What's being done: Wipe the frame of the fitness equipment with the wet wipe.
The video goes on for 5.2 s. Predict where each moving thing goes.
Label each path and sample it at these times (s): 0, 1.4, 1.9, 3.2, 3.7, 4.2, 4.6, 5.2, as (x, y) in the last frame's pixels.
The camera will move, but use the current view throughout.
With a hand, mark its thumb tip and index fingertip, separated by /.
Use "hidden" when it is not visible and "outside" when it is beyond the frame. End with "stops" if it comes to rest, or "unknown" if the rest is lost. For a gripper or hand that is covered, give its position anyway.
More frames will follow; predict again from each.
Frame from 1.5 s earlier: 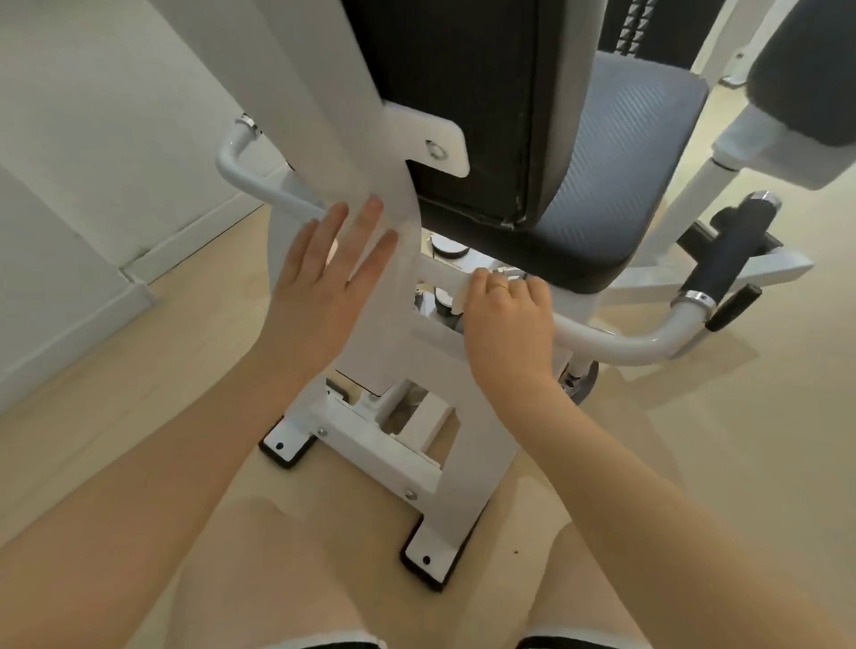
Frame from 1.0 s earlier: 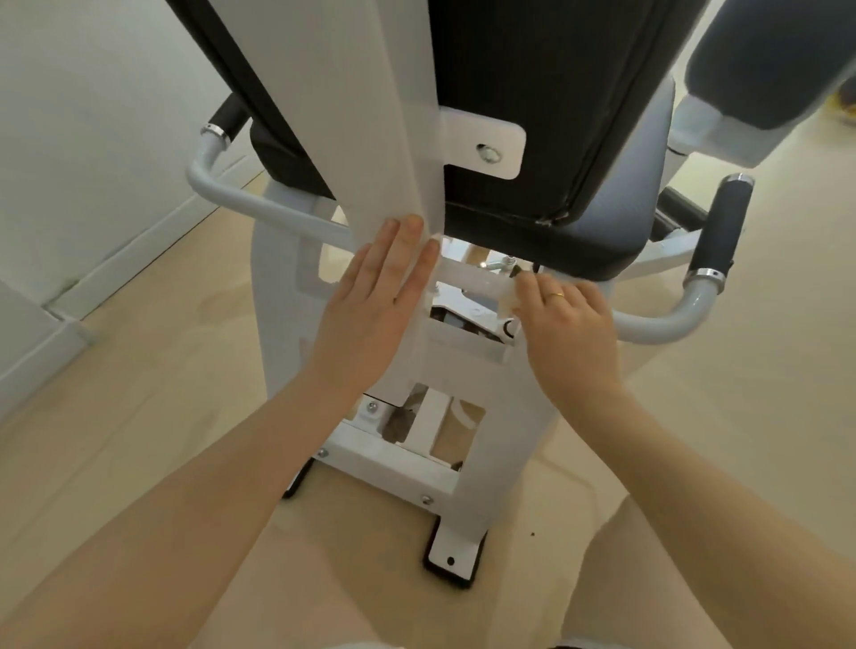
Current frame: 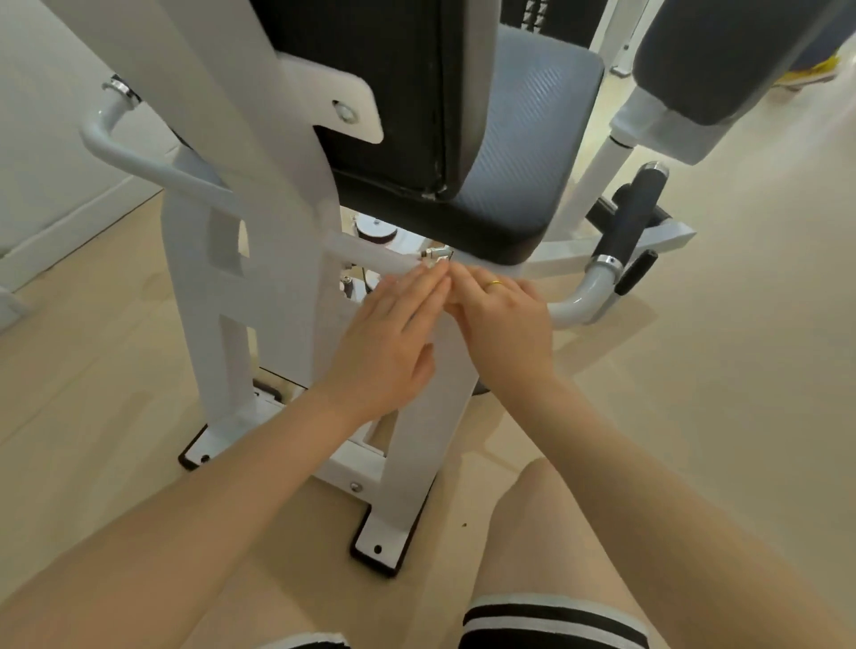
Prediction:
stained white wet wipe: (448, 274) (263, 336) (120, 175) (191, 195) (183, 190) (144, 169) (117, 154) (110, 131)
left hand: (427, 334)/(441, 272) (190, 334)/(206, 282) (131, 189)/(153, 156) (130, 173)/(151, 165) (137, 176)/(152, 158) (61, 161)/(108, 128) (86, 115)/(124, 70) (92, 116)/(126, 83)
right hand: (447, 303)/(450, 275) (273, 326)/(248, 334) (114, 176)/(137, 129) (204, 203)/(205, 175) (194, 189)/(203, 185) (119, 154)/(137, 171) (134, 167)/(135, 155) (113, 135)/(131, 128)

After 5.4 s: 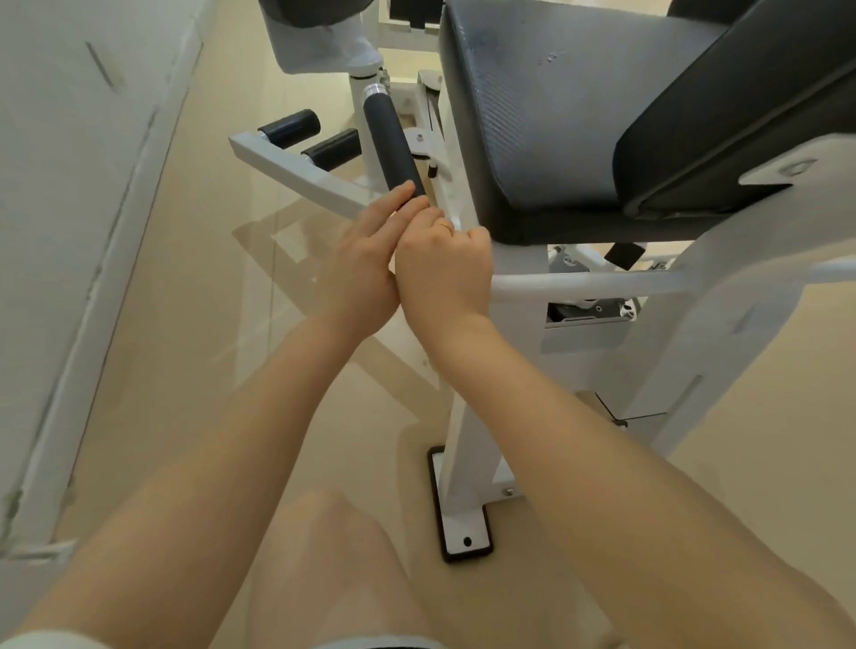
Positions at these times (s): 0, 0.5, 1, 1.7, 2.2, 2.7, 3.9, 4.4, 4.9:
stained white wet wipe: (457, 274) (549, 295) (617, 289) (601, 290) (495, 252) (491, 351) outside hidden outside
left hand: (416, 248)/(416, 201) (471, 300)/(486, 243) (483, 324)/(490, 273) (462, 334)/(480, 260) (462, 339)/(479, 267) (464, 341)/(481, 265) unknown
right hand: (422, 246)/(427, 238) (561, 294)/(571, 261) (661, 298)/(652, 269) (611, 289)/(596, 267) (475, 339)/(484, 274) (541, 375)/(496, 361) outside unknown

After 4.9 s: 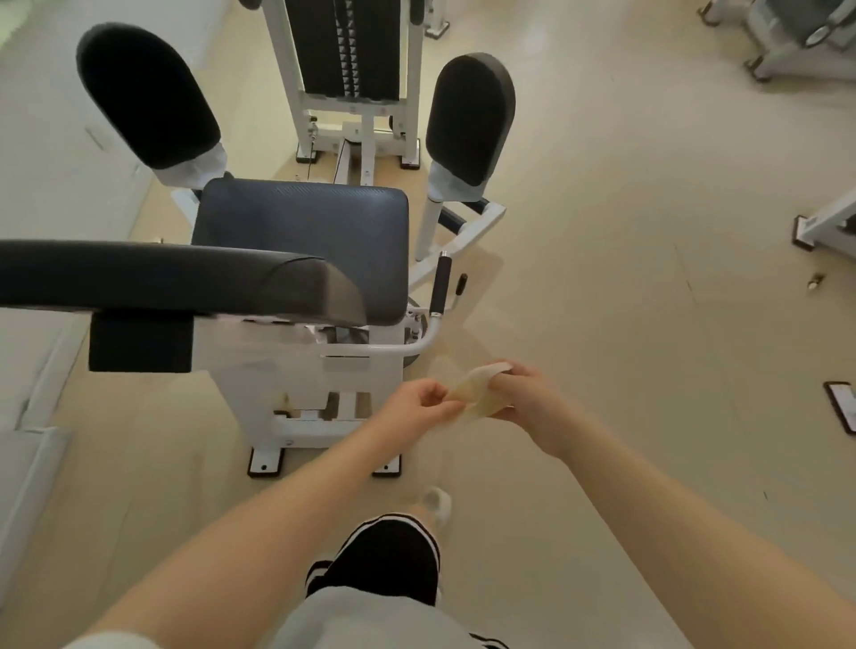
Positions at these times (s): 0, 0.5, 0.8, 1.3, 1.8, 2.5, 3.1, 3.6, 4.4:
stained white wet wipe: (479, 392) (521, 245) (510, 224) (521, 221) (478, 255) hidden hidden hidden hidden
left hand: (462, 405)/(456, 407) (504, 243)/(498, 247) (490, 232)/(489, 229) (507, 236)/(501, 235) (478, 286)/(461, 287) (460, 289)/(459, 281) (459, 295)/(458, 285) (458, 299)/(458, 296) (403, 307)/(385, 291)
right hand: (489, 386)/(473, 376) (532, 229)/(523, 232) (511, 193)/(507, 209) (518, 218)/(518, 212) (468, 257)/(480, 254) (446, 298)/(441, 315) (440, 311)/(435, 323) (439, 306)/(432, 321) (407, 299)/(384, 290)

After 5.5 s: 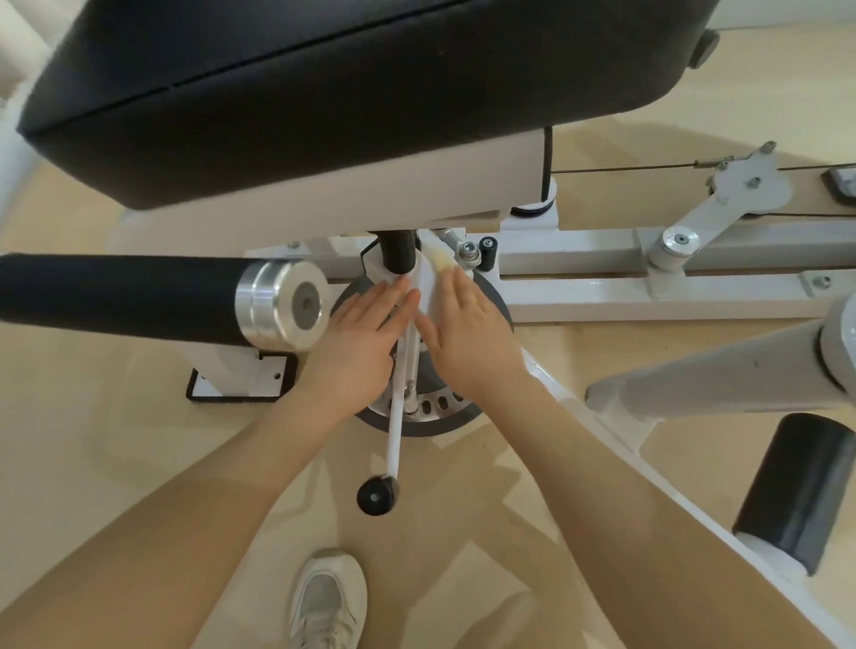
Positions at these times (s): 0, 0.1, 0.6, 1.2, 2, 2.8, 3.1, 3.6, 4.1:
stained white wet wipe: (443, 262) (424, 247) (394, 312) (441, 334) (458, 303) (466, 300) (573, 366) (457, 300) (458, 284)
left hand: (379, 341)/(412, 280) (376, 334)/(410, 278) (349, 349)/(371, 314) (391, 347)/(417, 287) (414, 335)/(447, 288) (411, 348)/(441, 316) (408, 346)/(443, 313) (400, 342)/(435, 305) (398, 339)/(431, 301)
right hand: (417, 310)/(445, 266) (396, 291)/(419, 245) (441, 361)/(416, 318) (468, 411)/(455, 346) (427, 356)/(459, 330) (439, 363)/(467, 314) (494, 427)/(558, 388) (431, 324)/(458, 301) (415, 360)/(456, 285)

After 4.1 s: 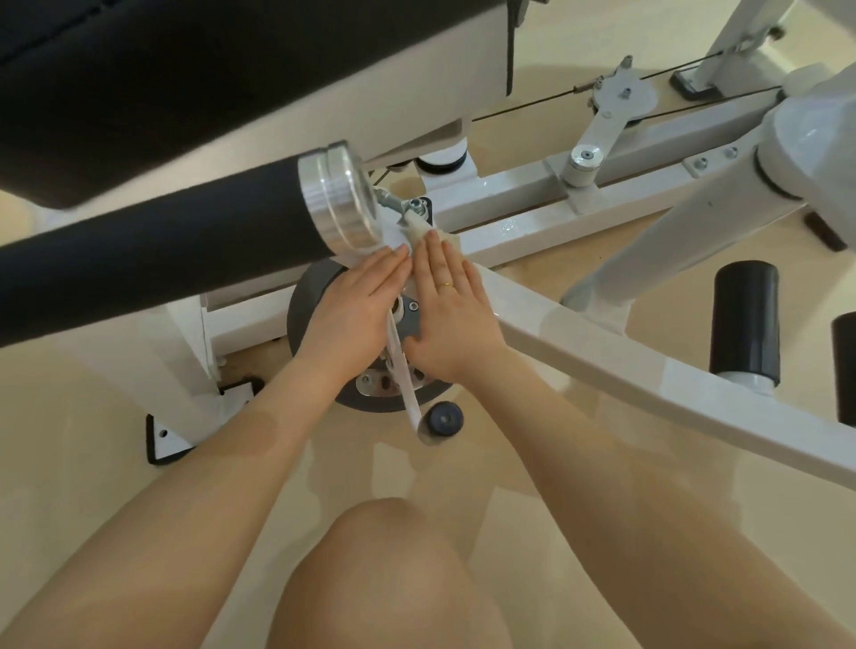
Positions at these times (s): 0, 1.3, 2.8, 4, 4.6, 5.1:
stained white wet wipe: (424, 231) (444, 323) (503, 289) (614, 320) (669, 368) (607, 342)
left hand: (379, 307)/(401, 259) (340, 321)/(326, 243) (394, 314)/(445, 263) (557, 330)/(559, 306) (561, 386)/(565, 308) (538, 383)/(546, 312)
right hand: (405, 320)/(422, 234) (479, 360)/(434, 332) (457, 333)/(468, 272) (595, 406)/(621, 344) (664, 452)/(674, 376) (610, 410)/(619, 336)

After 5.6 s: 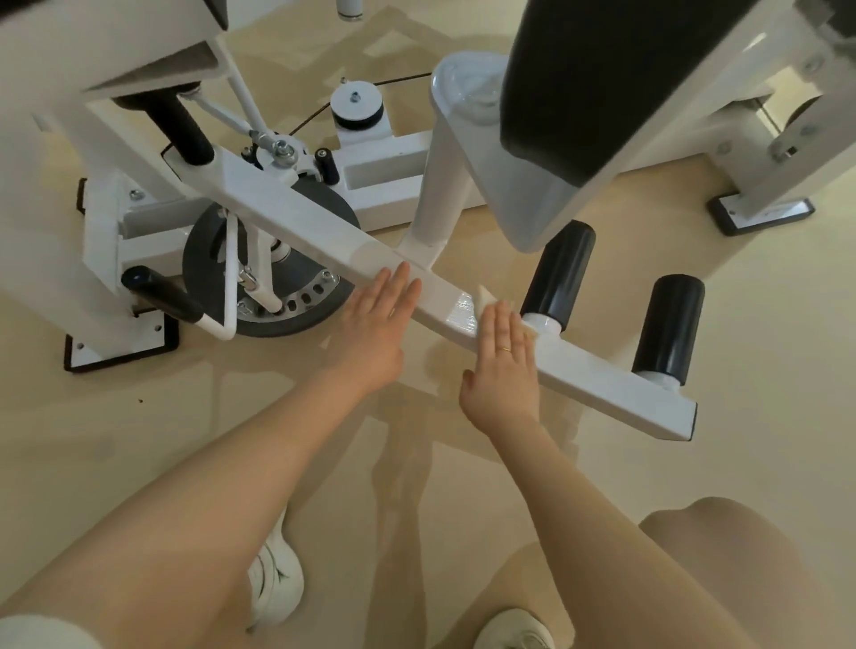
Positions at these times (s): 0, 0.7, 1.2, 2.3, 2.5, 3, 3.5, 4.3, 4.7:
stained white wet wipe: (492, 308) (631, 370) (671, 379) (480, 318) (461, 322) (381, 319) (405, 286) (230, 214) (324, 278)
left hand: (393, 335)/(412, 269) (473, 362)/(518, 313) (509, 379)/(543, 324) (373, 361)/(385, 290) (351, 342)/(368, 273) (378, 299)/(384, 294) (387, 293)/(395, 284) (290, 347)/(288, 289) (287, 354)/(289, 301)
right hand: (473, 361)/(497, 297) (603, 426)/(636, 363) (647, 446)/(685, 380) (491, 358)/(473, 300) (463, 311)/(447, 308) (393, 300)/(379, 297) (423, 275)/(406, 280) (269, 248)/(263, 258) (370, 325)/(320, 289)

